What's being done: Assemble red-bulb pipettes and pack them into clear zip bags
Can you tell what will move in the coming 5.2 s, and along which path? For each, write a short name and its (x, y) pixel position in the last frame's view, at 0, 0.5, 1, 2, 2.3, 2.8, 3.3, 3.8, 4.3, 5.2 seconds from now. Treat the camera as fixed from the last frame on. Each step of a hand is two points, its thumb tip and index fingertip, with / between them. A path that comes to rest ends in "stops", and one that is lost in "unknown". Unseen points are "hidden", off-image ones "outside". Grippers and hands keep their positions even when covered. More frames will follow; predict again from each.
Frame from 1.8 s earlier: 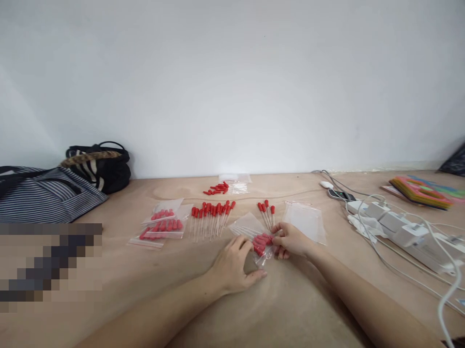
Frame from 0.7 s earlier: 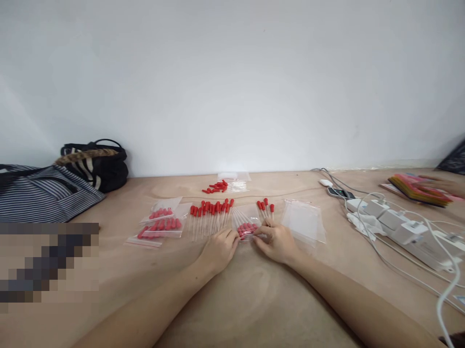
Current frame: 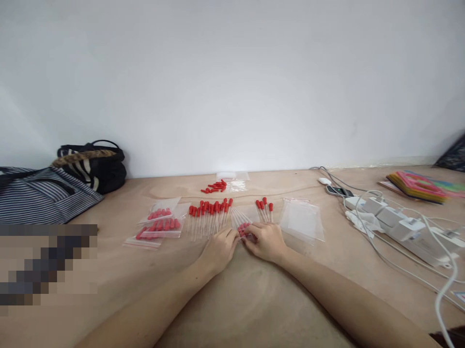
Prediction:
right hand: (245, 238)/(246, 236) (249, 235)/(246, 232) (252, 236)/(247, 230) (262, 236)/(257, 231) (247, 236)/(243, 231) (243, 232)/(248, 235) (246, 237)/(250, 235) (266, 238)/(264, 237) (263, 236)/(263, 236) (257, 239)/(260, 240)

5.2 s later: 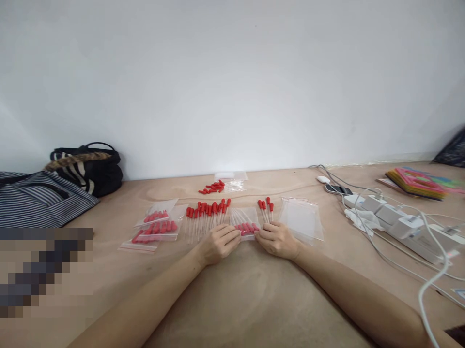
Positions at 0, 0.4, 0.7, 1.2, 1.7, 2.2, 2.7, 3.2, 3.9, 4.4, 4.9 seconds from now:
clear zip bag of red pipettes: (245, 224) (245, 224) (245, 225) (244, 225) (245, 224) (246, 226) (248, 228) (182, 209) (166, 212) stops
clear zip bag: (302, 218) (302, 218) (302, 218) (302, 218) (302, 218) (302, 218) (302, 218) (302, 218) (302, 218) (297, 219) (301, 206)
left hand: (240, 241)/(244, 242) (240, 239)/(243, 243) (234, 237)/(239, 239) (235, 238)/(238, 240) (237, 241)/(244, 241) (236, 240)/(240, 244) (244, 238)/(249, 227) (170, 223)/(180, 209) (176, 240)/(196, 235) (216, 253)/(227, 248) (217, 252)/(228, 247)
right hand: (255, 240)/(258, 241) (252, 240)/(254, 242) (251, 238)/(252, 238) (247, 238)/(247, 237) (245, 242)/(247, 245) (263, 242)/(259, 240) (269, 232)/(261, 234) (266, 229)/(262, 225) (279, 211)/(283, 205) (298, 215)/(310, 209) (303, 197)/(305, 200)

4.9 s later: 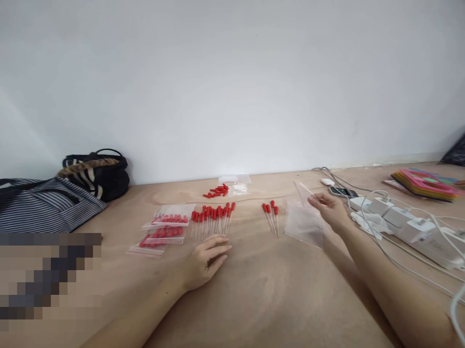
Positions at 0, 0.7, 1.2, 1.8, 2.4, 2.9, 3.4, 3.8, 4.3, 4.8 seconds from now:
clear zip bag: (307, 209) (230, 274) (233, 281) (228, 277) (230, 276) (229, 274) stops
red-bulb pipette: (230, 215) (230, 215) (230, 215) (230, 215) (230, 215) (230, 215) (230, 215) (230, 215) (235, 215) (263, 238)
left hand: (224, 256)/(234, 251) (220, 272)/(223, 262) (258, 313)/(248, 247) (247, 298)/(241, 245) (247, 297)/(241, 246) (247, 298)/(242, 242) (242, 289)/(242, 248) (241, 291)/(241, 250) (242, 295)/(240, 251) (242, 289)/(240, 248)
right hand: (308, 200)/(311, 203) (255, 240)/(259, 228) (263, 253)/(268, 263) (265, 271)/(257, 269) (262, 300)/(247, 278) (260, 324)/(238, 291) (251, 237)/(248, 240) (241, 208)/(230, 203) (242, 211)/(236, 211) (275, 225)/(270, 228)

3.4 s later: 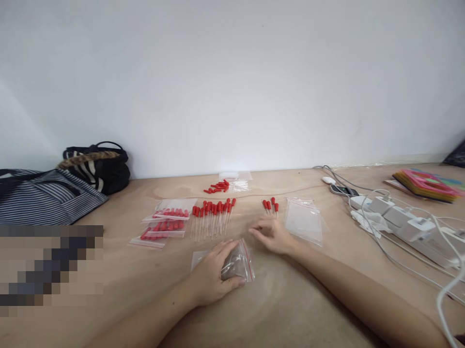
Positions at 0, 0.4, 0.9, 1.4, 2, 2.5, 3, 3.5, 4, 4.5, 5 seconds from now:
clear zip bag: (229, 265) (227, 267) (226, 268) (228, 265) (233, 260) (233, 261) (232, 261) (238, 257) stops
red-bulb pipette: (230, 211) (230, 211) (235, 210) (263, 233) (241, 259) (231, 260) (231, 261) (238, 256) (239, 254) (237, 256) hidden
red-bulb pipette: (277, 214) (277, 214) (277, 214) (277, 214) (277, 214) (277, 214) (278, 216) (279, 214) (272, 226) (247, 251) hidden
left hand: (241, 282)/(242, 243) (240, 284)/(240, 245) (241, 288)/(240, 245) (241, 282)/(240, 243) (248, 276)/(248, 239) (248, 275)/(247, 240) (237, 292)/(235, 243) (239, 277)/(240, 242) (241, 274)/(242, 239) stops
right hand: (251, 232)/(248, 235) (241, 204)/(230, 199) (242, 206)/(236, 207) (275, 221)/(270, 223) (251, 254)/(248, 254) (251, 246)/(246, 244) (274, 204)/(276, 205) (281, 198)/(279, 202) (274, 211)/(274, 215) (257, 249)/(259, 245) (257, 235)/(258, 234)

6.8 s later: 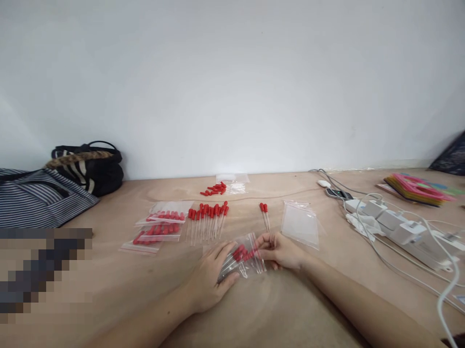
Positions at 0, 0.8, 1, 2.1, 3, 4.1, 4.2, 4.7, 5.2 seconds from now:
red-bulb pipette: (267, 217) (267, 217) (267, 217) (263, 228) (238, 247) hidden hidden hidden hidden
red-bulb pipette: (264, 215) (264, 215) (264, 215) (264, 215) (264, 215) (264, 215) (264, 215) (262, 211) (276, 223)
left hand: (235, 273)/(238, 246) (231, 276)/(237, 249) (228, 279)/(235, 253) (227, 273)/(234, 257) (227, 272)/(233, 247) (229, 275)/(238, 259) (229, 275)/(239, 260) (231, 273)/(239, 251) (232, 277)/(236, 248)
right hand: (253, 256)/(255, 253) (262, 205)/(266, 207) (258, 206)/(264, 209) (270, 213)/(272, 222) (243, 244)/(246, 241) (242, 243)/(248, 234) (249, 237)/(246, 228) (258, 209)/(259, 206) (275, 218)/(280, 214)

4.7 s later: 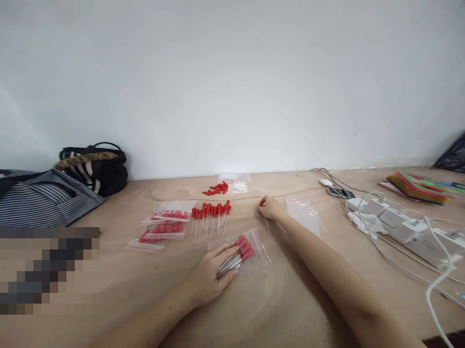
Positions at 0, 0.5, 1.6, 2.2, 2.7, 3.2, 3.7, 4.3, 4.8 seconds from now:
clear zip bag: (240, 255) (239, 254) (237, 256) (258, 276) (263, 234) (254, 227) (253, 225) (251, 225) (249, 225)
red-bulb pipette: (264, 210) (278, 221) (253, 254) hidden hidden hidden hidden hidden hidden
left hand: (234, 270)/(242, 249) (235, 274)/(239, 246) (234, 274)/(239, 249) (252, 300)/(266, 273) (243, 225)/(253, 223) (243, 247)/(249, 246) (240, 241)/(246, 242) (243, 240)/(245, 242) (248, 241)/(249, 244)
right hand: (260, 208)/(261, 205) (276, 216)/(282, 212) (256, 269)/(256, 264) (275, 239)/(278, 237) (278, 248)/(276, 236) (266, 249)/(260, 240) (269, 240)/(269, 241) (261, 240)/(264, 244) (252, 241)/(255, 245)

